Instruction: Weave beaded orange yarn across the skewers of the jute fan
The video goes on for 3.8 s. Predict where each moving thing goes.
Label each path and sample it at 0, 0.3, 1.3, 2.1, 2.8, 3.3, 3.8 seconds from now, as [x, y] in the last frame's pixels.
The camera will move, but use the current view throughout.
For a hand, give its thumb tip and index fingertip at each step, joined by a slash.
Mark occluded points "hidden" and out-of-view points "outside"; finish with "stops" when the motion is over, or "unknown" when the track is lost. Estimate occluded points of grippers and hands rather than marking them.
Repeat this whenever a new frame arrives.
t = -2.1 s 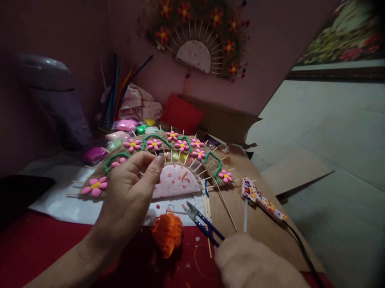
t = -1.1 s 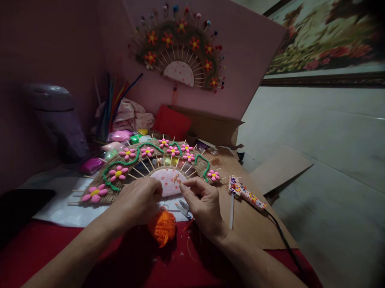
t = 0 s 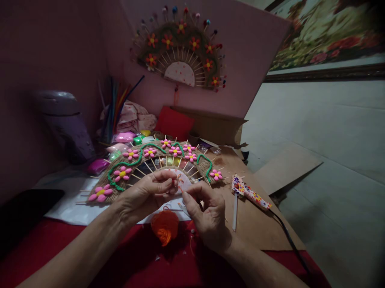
small red bead: [176, 180] [177, 181] [178, 184] [178, 184] [179, 186] [181, 188] [181, 191]
left hand: [176, 185]/[175, 178] [178, 183]/[175, 180] [180, 189]/[178, 179] [180, 192]/[178, 178] [180, 189]/[179, 177] [183, 190]/[182, 178] [183, 194]/[181, 179]

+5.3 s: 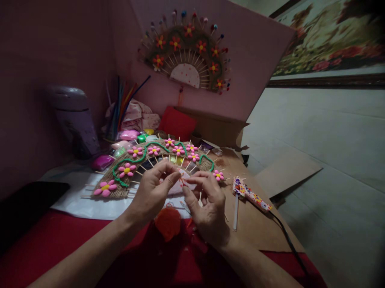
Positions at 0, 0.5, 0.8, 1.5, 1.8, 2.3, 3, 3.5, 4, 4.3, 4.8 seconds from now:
short orange yarn strand: [183, 182] [183, 179] [185, 176] [189, 176] [192, 176] [193, 177] [197, 180] [188, 163] [195, 175] [193, 172] [186, 175]
left hand: [184, 173]/[181, 181] [185, 174]/[183, 179] [186, 174]/[184, 181] [188, 185]/[189, 179] [188, 187]/[189, 178] [190, 187]/[192, 182] [187, 187]/[189, 181] [169, 163]/[165, 166] [194, 187]/[192, 180] [195, 187]/[191, 185] [187, 178]/[188, 176]
right hand: [186, 188]/[186, 182] [183, 184]/[184, 187] [183, 185]/[184, 188] [193, 176]/[195, 178] [200, 171]/[202, 173] [202, 168]/[203, 172] [209, 165]/[211, 171] [215, 160]/[218, 168] [200, 169]/[201, 169] [196, 168]/[195, 174] [188, 177]/[188, 181]

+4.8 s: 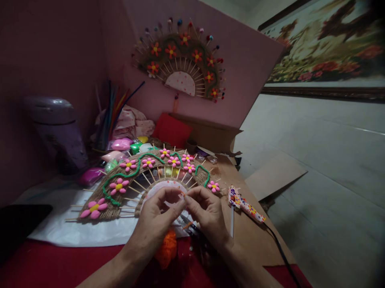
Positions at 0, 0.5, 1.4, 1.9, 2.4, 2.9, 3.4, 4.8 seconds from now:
short orange yarn strand: [183, 194] [181, 209] [187, 216] [197, 202] [195, 196] [197, 193] [195, 197] [188, 199]
small ceramic cup of beads: hidden hidden hidden hidden hidden [191, 157] [180, 242] [138, 252]
left hand: [185, 200]/[185, 195] [178, 196]/[172, 212] [183, 193]/[178, 206] [201, 142]/[198, 141] [203, 139]/[202, 135] [180, 148]/[185, 145] [144, 242]/[165, 239] [141, 234]/[143, 247]
right hand: [186, 197]/[186, 200] [180, 206]/[180, 210] [185, 201]/[185, 209] [198, 193]/[195, 198] [198, 189]/[194, 197] [199, 193]/[197, 196] [197, 197]/[195, 201] [191, 203]/[190, 205]

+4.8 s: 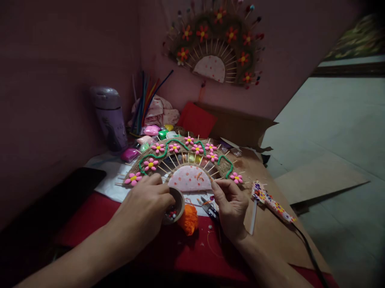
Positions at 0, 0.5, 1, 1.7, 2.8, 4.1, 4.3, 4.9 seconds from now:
small ceramic cup of beads: [172, 206] [178, 219] [178, 219] [178, 219] [170, 207] [173, 204] [172, 206] [169, 211]
left hand: [169, 201]/[170, 211] [175, 205]/[169, 211] [167, 201]/[168, 211] [180, 186]/[183, 182] [165, 196]/[166, 190] [163, 198]/[169, 192] [163, 198]/[168, 198] [161, 198]/[166, 205]
right hand: [213, 184]/[212, 186] [213, 186]/[211, 189] [212, 186]/[210, 189] [213, 186]/[211, 190] [219, 181]/[221, 185] [215, 183]/[216, 187] stops

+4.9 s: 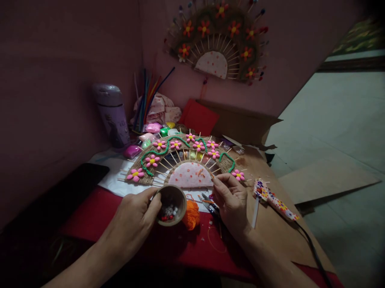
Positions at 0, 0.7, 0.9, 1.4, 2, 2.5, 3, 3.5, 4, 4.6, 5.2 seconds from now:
short orange yarn strand: [212, 179] [213, 180] [211, 183] [208, 182] [210, 182] [212, 181] [216, 175] [216, 175] [212, 175] [222, 171] [216, 173]
small ceramic cup of beads: [170, 206] [171, 211] [171, 211] [171, 211] [171, 211] [170, 209] [181, 179] [221, 129] hidden hidden hidden
small purple bead: hidden hidden hidden hidden [200, 181] hidden hidden hidden hidden [216, 131] [205, 166]
left hand: [161, 193]/[166, 200] [165, 200]/[166, 210] [168, 199]/[167, 208] [171, 198]/[170, 200] [198, 183]/[199, 187] [198, 196]/[196, 204] [184, 198]/[188, 207] [225, 131]/[223, 133] unknown
right hand: [215, 180]/[216, 184] [216, 182]/[215, 186] [214, 184]/[214, 190] [211, 184]/[211, 190] [213, 185]/[212, 191] [215, 182]/[214, 189] [218, 175]/[217, 183] [218, 174]/[215, 181] [215, 176]/[212, 183] [224, 173]/[220, 179] [221, 177]/[219, 185]

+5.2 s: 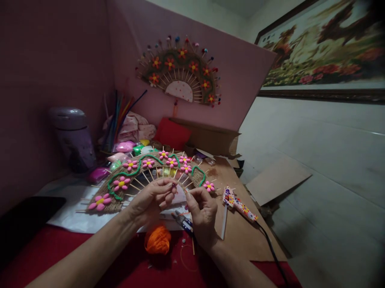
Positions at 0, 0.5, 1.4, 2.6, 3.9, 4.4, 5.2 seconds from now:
small purple bead: [175, 184] [176, 188] [178, 191] stops
left hand: [175, 185]/[176, 181] [176, 189]/[176, 183] [178, 193]/[179, 187] [178, 193]/[179, 187] [179, 195]/[179, 187] [179, 195]/[180, 187] [178, 192]/[179, 188]
right hand: [188, 194]/[188, 201] [185, 198]/[186, 208] [185, 198]/[186, 209] [184, 201]/[186, 211] [184, 202]/[184, 211] [183, 202]/[183, 212] [185, 198]/[185, 204]

